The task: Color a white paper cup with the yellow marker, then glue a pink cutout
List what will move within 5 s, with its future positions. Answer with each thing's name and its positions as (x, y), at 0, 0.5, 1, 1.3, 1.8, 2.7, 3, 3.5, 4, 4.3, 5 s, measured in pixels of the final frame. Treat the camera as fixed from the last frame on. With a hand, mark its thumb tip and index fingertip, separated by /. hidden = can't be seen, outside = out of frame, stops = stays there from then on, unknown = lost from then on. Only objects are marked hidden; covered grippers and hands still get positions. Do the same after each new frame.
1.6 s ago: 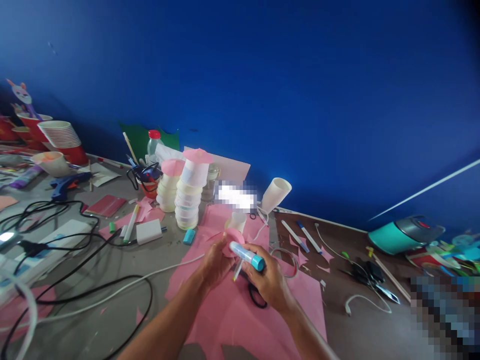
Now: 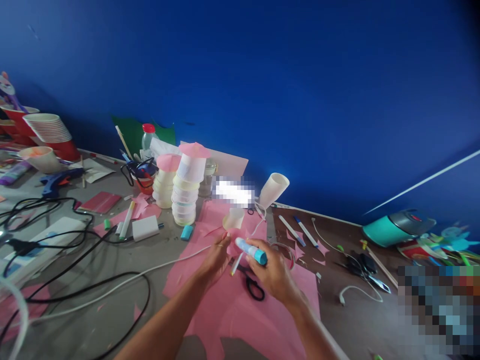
blue glue stick: (251, 251) (247, 256) (245, 257) (247, 254) (245, 252) (253, 245) (246, 250) (234, 250) (247, 247) (238, 250) (241, 250)
right hand: (249, 255)/(242, 243) (246, 261)/(240, 251) (241, 263)/(236, 251) (243, 259)/(240, 247) (243, 254)/(242, 249) (253, 240)/(252, 244) (242, 251)/(242, 247) (249, 265)/(228, 257) (245, 249)/(244, 244) (247, 259)/(232, 250) (248, 255)/(236, 247)

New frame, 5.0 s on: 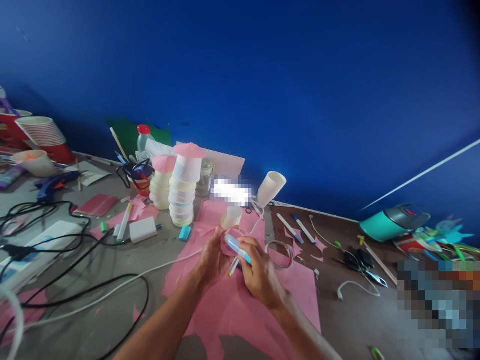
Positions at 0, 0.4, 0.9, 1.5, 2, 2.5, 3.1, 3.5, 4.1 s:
blue glue stick: (239, 249) (245, 243) (236, 248) (241, 245) (240, 255) (243, 247) (240, 256) (243, 250) (245, 259)
left hand: (225, 225)/(238, 229) (223, 225)/(238, 228) (227, 226)/(237, 227) (225, 226)/(241, 227) (224, 225)/(241, 229) (223, 225)/(241, 227) (222, 223)/(242, 231) (228, 232)/(243, 229) (234, 236)/(243, 237)
right hand: (246, 254)/(234, 246) (248, 246)/(246, 241) (245, 252)/(234, 247) (245, 247)/(242, 242) (242, 256)/(236, 249) (247, 244)/(247, 248) (243, 259)/(240, 252) (247, 252)/(246, 246) (251, 261)/(249, 259)

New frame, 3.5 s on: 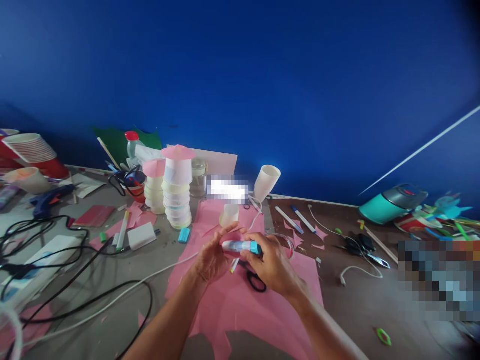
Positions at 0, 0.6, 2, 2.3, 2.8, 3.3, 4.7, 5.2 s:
left hand: (224, 230)/(239, 226) (231, 233)/(240, 233) (218, 221)/(241, 230) (220, 222)/(240, 229) (219, 222)/(240, 235) (216, 222)/(243, 231) (219, 222)/(244, 230) (217, 221)/(240, 232)
right hand: (244, 248)/(243, 242) (249, 257)/(246, 255) (246, 254)/(230, 251) (243, 247)/(237, 240) (249, 249)/(235, 247) (247, 241)/(245, 237) (245, 245)/(242, 242) (249, 249)/(237, 249)

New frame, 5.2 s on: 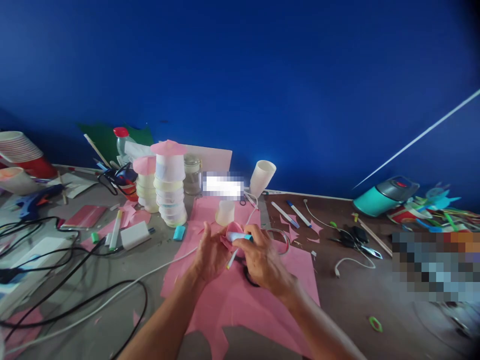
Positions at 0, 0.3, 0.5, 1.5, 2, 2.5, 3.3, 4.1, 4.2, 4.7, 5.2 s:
round pink paper cutout: (233, 234) (230, 237) (228, 247) (228, 240) (230, 240) (229, 242) (231, 245) (230, 243) (230, 243) (230, 241) (235, 240)
left hand: (211, 218)/(235, 228) (211, 219)/(234, 223) (213, 220)/(237, 225) (210, 219)/(234, 223) (226, 227)/(230, 228) (223, 222)/(237, 230) (217, 220)/(239, 231) (217, 219)/(237, 229) stops
right hand: (244, 245)/(231, 245) (249, 242)/(234, 235) (247, 248)/(228, 249) (240, 245)/(236, 240) (242, 243)/(243, 244) (242, 243)/(237, 237) (247, 245)/(234, 244) (241, 248)/(228, 245) (238, 244)/(234, 238) (241, 245)/(229, 244) (239, 235)/(241, 238)

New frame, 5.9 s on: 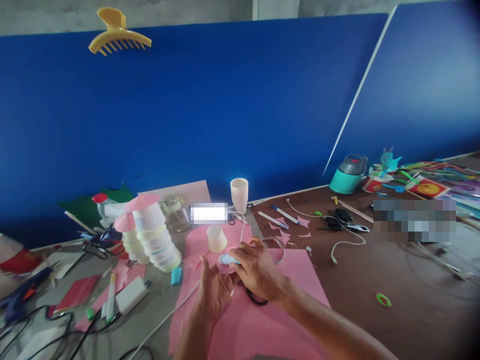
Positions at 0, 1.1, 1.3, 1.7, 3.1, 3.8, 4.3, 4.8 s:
blue glue stick: (229, 259) (226, 267) (226, 265) (229, 261) (224, 270) (226, 262) (228, 260) (221, 273)
round pink paper cutout: (227, 262) (224, 270) (223, 269) (222, 265) (218, 273) (220, 267) (222, 264) (216, 275)
left hand: (211, 251)/(232, 256) (203, 251)/(225, 250) (201, 252)/(225, 249) (199, 253)/(222, 247) (199, 253)/(218, 241) (199, 253)/(219, 242) stops
right hand: (232, 259)/(229, 261) (228, 265)/(226, 263) (225, 265)/(229, 261) (228, 258)/(233, 260) (224, 269)/(227, 269) (227, 264)/(233, 260) (229, 262)/(228, 258) (226, 275)/(220, 270)

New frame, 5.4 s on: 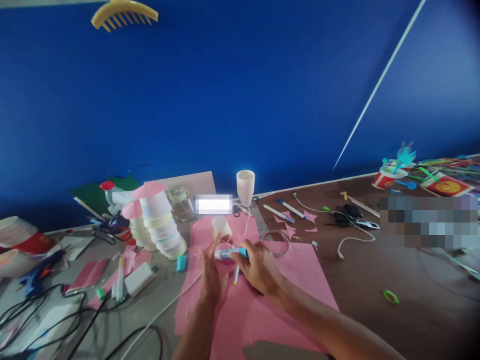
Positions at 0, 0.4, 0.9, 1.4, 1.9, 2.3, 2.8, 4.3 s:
right hand: (231, 251)/(237, 252) (229, 263)/(228, 260) (234, 248)/(241, 251) (236, 253)/(227, 253) (233, 251)/(234, 250) (229, 261)/(231, 260) (232, 259)/(226, 256) (233, 249)/(237, 251)

